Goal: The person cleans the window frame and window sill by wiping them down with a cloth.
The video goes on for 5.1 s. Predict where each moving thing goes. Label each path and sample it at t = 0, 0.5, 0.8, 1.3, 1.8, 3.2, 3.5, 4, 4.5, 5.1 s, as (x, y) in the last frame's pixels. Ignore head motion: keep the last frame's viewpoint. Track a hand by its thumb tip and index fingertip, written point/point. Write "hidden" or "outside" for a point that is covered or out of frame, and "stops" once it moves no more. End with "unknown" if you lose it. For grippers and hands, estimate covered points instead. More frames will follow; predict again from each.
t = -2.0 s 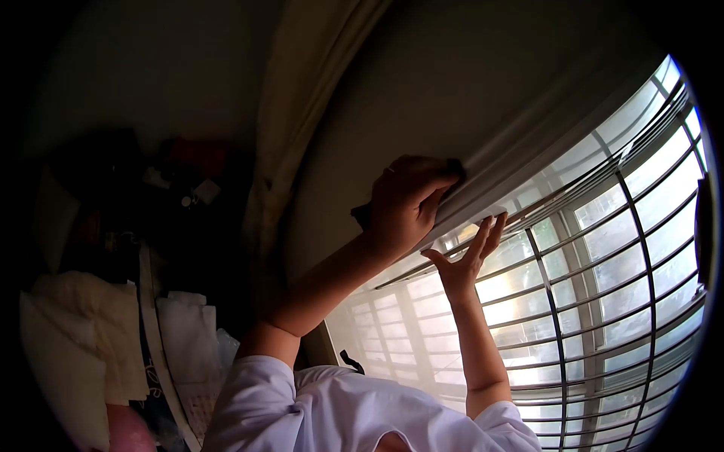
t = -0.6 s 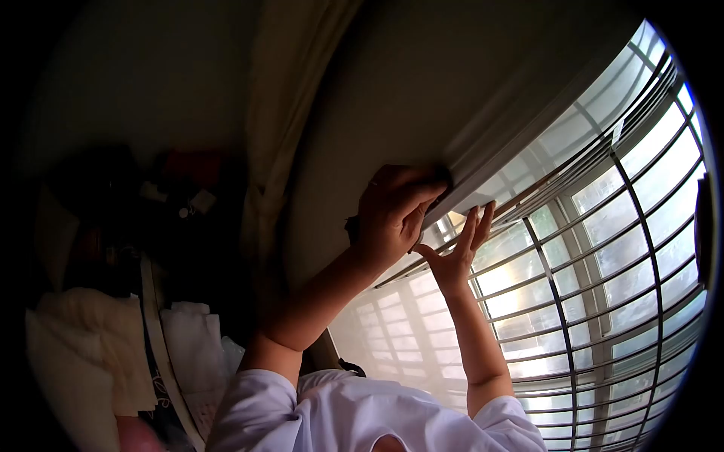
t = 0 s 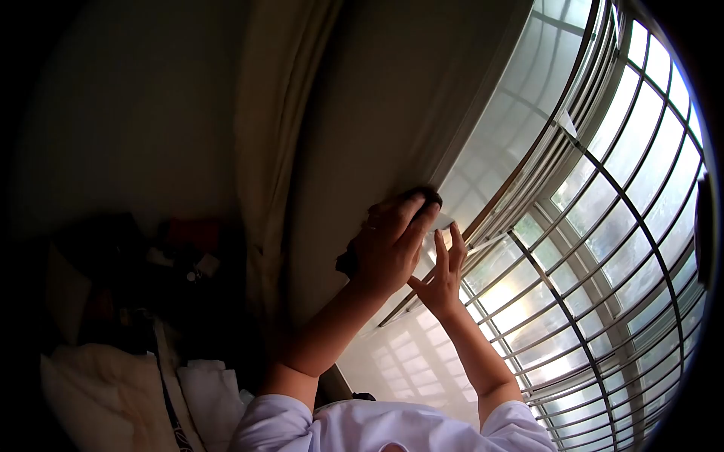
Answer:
dark brown cloth: (409, 217) (427, 179) (381, 238) (401, 194) (432, 123) (478, 24) outside (461, 33) outside outside
left hand: (423, 220)/(432, 210) (433, 186)/(450, 168) (381, 219)/(385, 206) (403, 168)/(412, 153) (440, 86)/(450, 71) (505, 23)/outside outside (478, 25)/outside unknown
right hand: (404, 275)/(438, 228) (417, 250)/(459, 200) (417, 250)/(457, 200) (418, 251)/(458, 200) (416, 251)/(455, 200) (424, 230)/(466, 170) stops

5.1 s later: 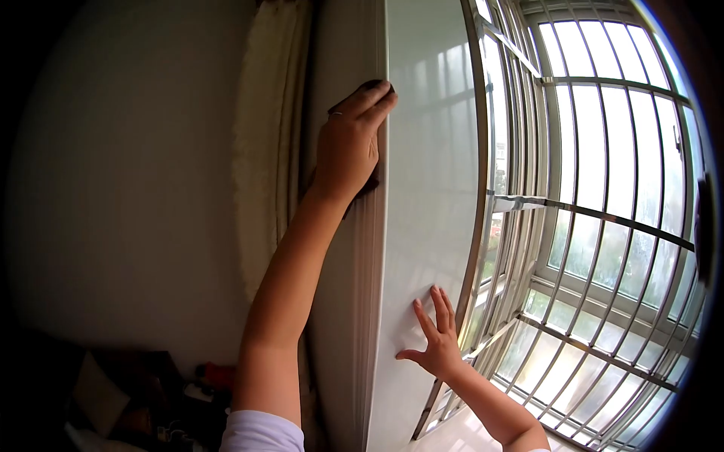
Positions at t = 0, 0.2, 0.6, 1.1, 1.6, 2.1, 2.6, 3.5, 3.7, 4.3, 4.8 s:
dark brown cloth: (360, 141) (358, 198) (363, 242) (381, 268) (364, 385) (360, 349) outside outside (354, 427) (375, 430) (367, 434)
left hand: (380, 109)/(396, 93) (380, 181)/(398, 165) (376, 230)/(396, 212) (404, 268)/(419, 247) (358, 345)/(373, 337) (364, 346)/(365, 327) (341, 451)/(344, 443) outside/(360, 443) (354, 426)/(345, 416) (376, 424)/(374, 416) (363, 418)/(360, 416)

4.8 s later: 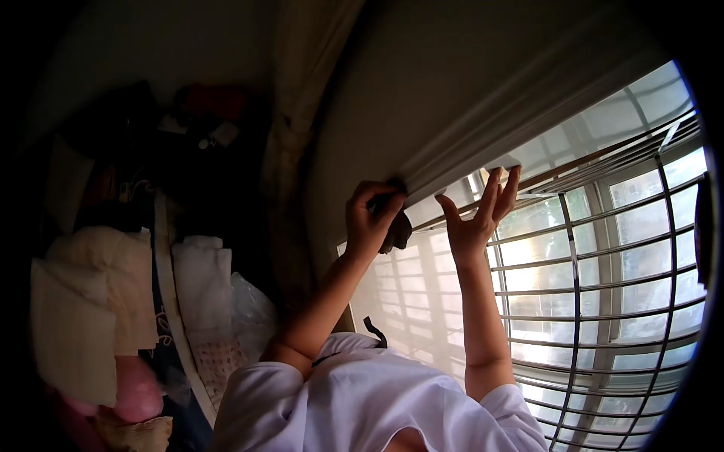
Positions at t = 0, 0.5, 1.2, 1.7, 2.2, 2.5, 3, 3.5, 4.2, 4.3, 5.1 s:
dark brown cloth: (394, 224) (395, 228) (345, 284) (354, 265) (363, 249) (375, 247) (336, 272) (328, 245) (330, 292) (327, 297) (352, 329)
left hand: (401, 198)/(396, 193) (404, 197)/(401, 195) (345, 260)/(344, 260) (346, 246)/(346, 242) (356, 232)/(352, 234) (364, 231)/(359, 230) (318, 250)/(316, 249) (323, 228)/(325, 227) (326, 276)/(329, 278) (329, 284)/(330, 285) (363, 316)/(365, 311)
right hand: (439, 195)/(495, 166) (438, 196)/(494, 167) (434, 194)/(493, 165) (433, 195)/(488, 168) (431, 195)/(488, 168) (432, 195)/(490, 165) (438, 193)/(480, 168) (439, 198)/(488, 173) (437, 196)/(489, 168) (450, 216)/(496, 187) (397, 382)/(400, 369)

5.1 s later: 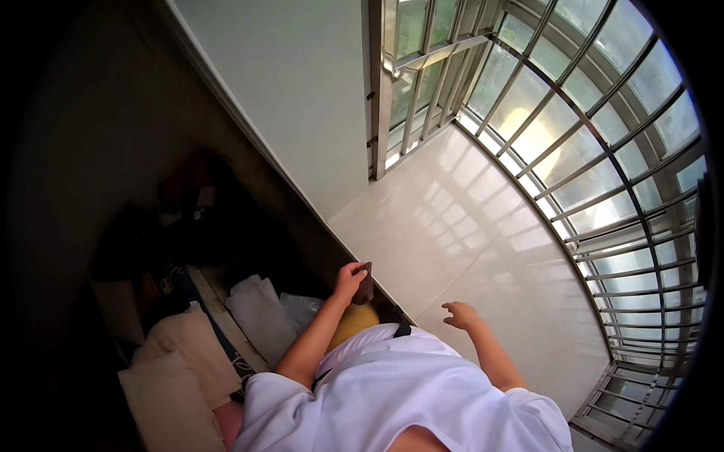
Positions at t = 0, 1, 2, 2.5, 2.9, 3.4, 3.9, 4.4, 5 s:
dark brown cloth: (362, 287) (382, 229) (405, 281) (457, 336) (454, 332) (454, 329) (509, 388) outside outside
left hand: (365, 270)/(367, 265) (372, 221)/(377, 217) (422, 288)/(422, 282) (463, 343)/(466, 339) (464, 333)/(467, 327) (465, 329)/(468, 324) (518, 386)/(519, 385) outside outside
right hand: (445, 321)/(443, 305) (396, 245)/(397, 237) (429, 393)/(432, 386) (405, 451)/(407, 449) (372, 443)/(375, 441) (381, 448)/(383, 447) outside outside outside

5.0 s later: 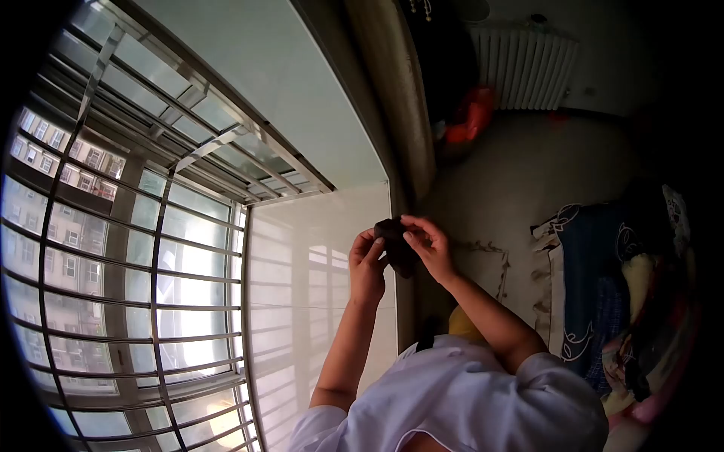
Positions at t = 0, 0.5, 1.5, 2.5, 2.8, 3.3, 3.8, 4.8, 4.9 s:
dark brown cloth: (395, 244) (446, 230) (404, 183) (392, 164) (387, 155) (388, 158) (395, 185) (400, 179) (401, 178)
left hand: (380, 237)/(381, 230) (420, 213)/(419, 212) (377, 199)/(360, 198) stops
right hand: (405, 235)/(402, 220) (443, 227)/(443, 219) (401, 179)/(403, 176) (391, 159)/(391, 157) (387, 151)/(386, 148) (387, 154)/(387, 150) (396, 175)/(396, 176) stops

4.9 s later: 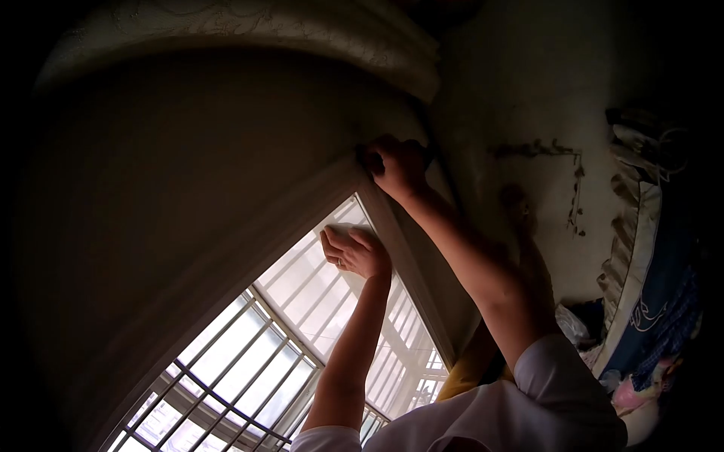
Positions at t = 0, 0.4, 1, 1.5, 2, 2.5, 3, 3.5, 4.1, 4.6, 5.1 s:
dark brown cloth: (376, 162) (377, 165) (374, 166) (345, 188) (343, 193) (402, 178) (376, 179) (367, 188) (363, 194) (361, 201) (369, 190)
right hand: (369, 157)/(369, 155) (362, 158)/(359, 156) (357, 163)/(355, 160) (328, 190)/(325, 189) (326, 189)/(324, 185) (382, 176)/(387, 167) (366, 175)/(364, 166) (360, 180)/(360, 177) (357, 183)/(354, 182) (353, 195)/(349, 193) (362, 182)/(360, 181)

